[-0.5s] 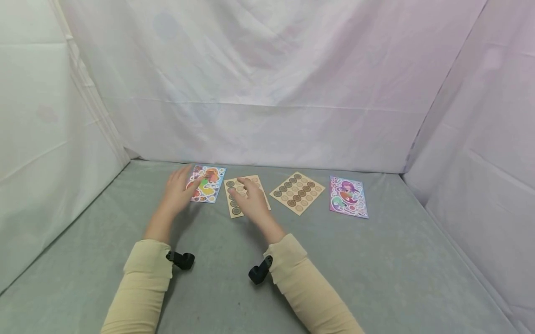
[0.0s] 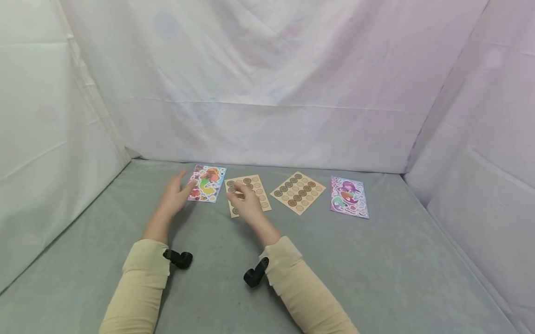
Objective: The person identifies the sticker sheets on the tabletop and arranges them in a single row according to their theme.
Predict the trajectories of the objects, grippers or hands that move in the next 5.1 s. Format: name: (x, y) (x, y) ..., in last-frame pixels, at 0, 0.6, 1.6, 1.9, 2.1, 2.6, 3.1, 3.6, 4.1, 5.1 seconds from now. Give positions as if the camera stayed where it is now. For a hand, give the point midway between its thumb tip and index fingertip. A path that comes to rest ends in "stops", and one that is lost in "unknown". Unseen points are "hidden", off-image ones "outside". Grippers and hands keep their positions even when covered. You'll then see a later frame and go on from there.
left hand: (187, 176) (185, 180) (184, 185) (184, 185) (184, 185) (184, 186) (182, 185) stops
right hand: (229, 189) (220, 195) (217, 194) (216, 194) (217, 194) (217, 193) (219, 193) (219, 194) (221, 197) (221, 191)

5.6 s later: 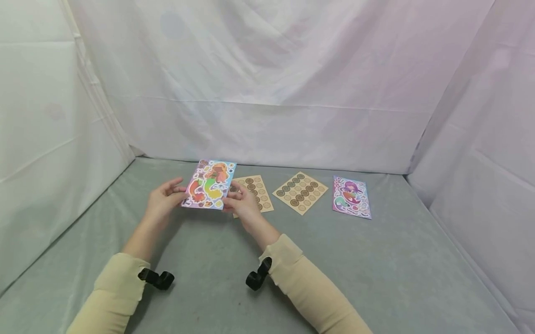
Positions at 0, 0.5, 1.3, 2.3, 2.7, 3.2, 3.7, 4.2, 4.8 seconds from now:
orange-haired mermaid sticker sheet: (209, 184) (206, 191) (202, 207) (199, 221) (198, 227) (197, 233) (194, 239) (193, 244) (191, 248)
left hand: (182, 187) (179, 191) (178, 201) (177, 214) (176, 218) (175, 222) (174, 226) (174, 229) (175, 233)
right hand: (225, 191) (224, 198) (223, 213) (222, 223) (221, 224) (220, 230) (219, 237) (217, 241) (216, 244)

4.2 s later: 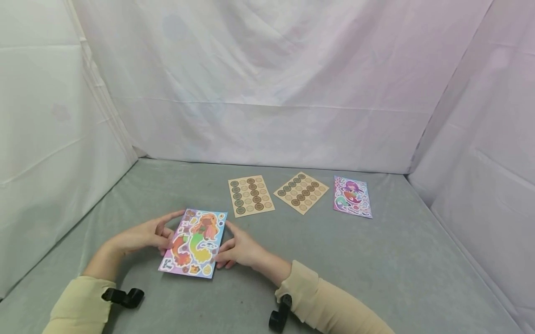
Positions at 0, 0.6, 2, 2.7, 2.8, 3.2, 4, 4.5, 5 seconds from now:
left hand: (177, 228) (177, 232) (179, 236) (180, 235) (180, 235) (179, 232) (180, 220) (188, 214) (196, 204)
right hand: (219, 239) (218, 243) (215, 248) (216, 247) (215, 247) (215, 247) (226, 243) (236, 234) (253, 224)

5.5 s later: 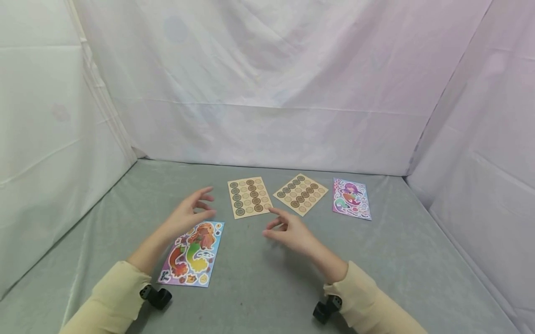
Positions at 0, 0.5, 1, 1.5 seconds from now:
left hand: (213, 200) (226, 199) (237, 199) (251, 198)
right hand: (266, 221) (281, 216) (296, 212) (309, 208)

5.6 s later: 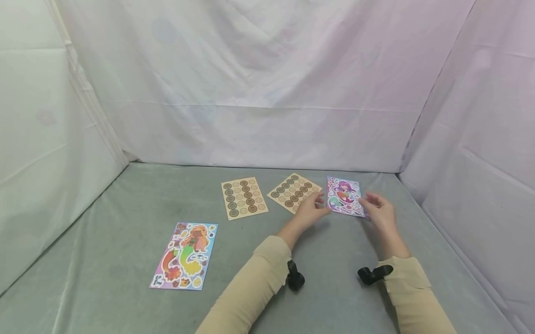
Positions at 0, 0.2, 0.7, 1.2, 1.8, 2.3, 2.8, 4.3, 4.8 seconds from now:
left hand: (330, 202) (332, 200) (333, 202) (335, 206) (336, 207) (337, 207) (333, 204) (320, 200) (319, 199)
right hand: (367, 197) (368, 198) (368, 202) (368, 204) (368, 204) (367, 205) (367, 205) (361, 208) (361, 205)

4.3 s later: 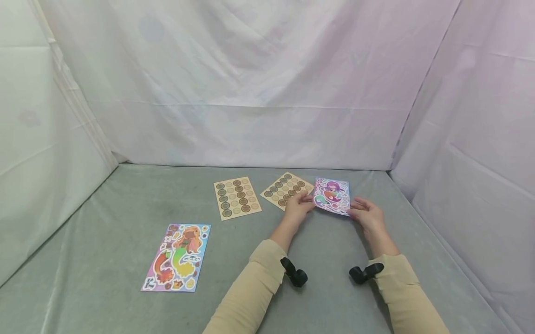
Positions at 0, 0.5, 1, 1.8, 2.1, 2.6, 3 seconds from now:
purple-haired mermaid sticker sheet: (332, 197) (331, 193) (329, 187) (326, 177) (324, 176) (323, 173) (319, 173)
left hand: (313, 199) (312, 197) (310, 192) (306, 182) (305, 179) (303, 176) (298, 175)
right hand: (354, 205) (353, 203) (352, 197) (350, 188) (349, 185) (346, 184) (342, 185)

